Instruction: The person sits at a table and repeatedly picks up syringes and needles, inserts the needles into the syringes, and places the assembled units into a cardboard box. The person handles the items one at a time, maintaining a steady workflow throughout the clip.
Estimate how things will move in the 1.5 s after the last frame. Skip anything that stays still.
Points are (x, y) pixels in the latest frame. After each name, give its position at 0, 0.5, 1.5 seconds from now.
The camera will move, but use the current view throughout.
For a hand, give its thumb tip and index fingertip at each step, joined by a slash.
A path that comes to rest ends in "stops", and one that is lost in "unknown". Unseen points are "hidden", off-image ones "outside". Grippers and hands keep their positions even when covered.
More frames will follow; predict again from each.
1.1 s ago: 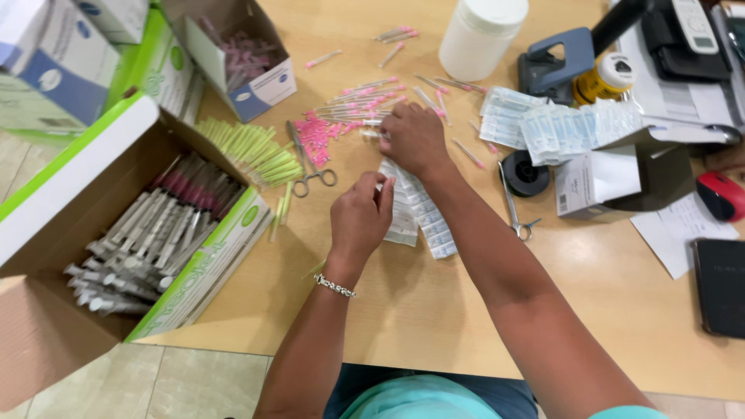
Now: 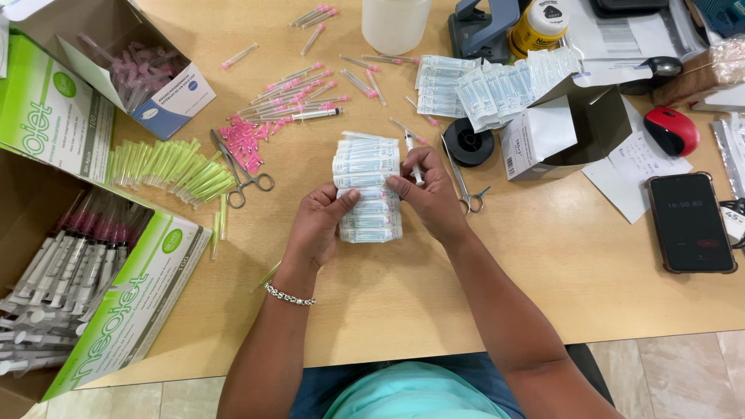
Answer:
strip of needle blister packs: (368, 190) (347, 194) (353, 201)
small clear syringe: (413, 161) (382, 186) (384, 193)
left hand: (365, 188)/(364, 178) (336, 177)/(336, 172) (346, 188)/(347, 188)
right hand: (392, 173)/(410, 162) (392, 189)/(380, 176) (392, 193)/(379, 187)

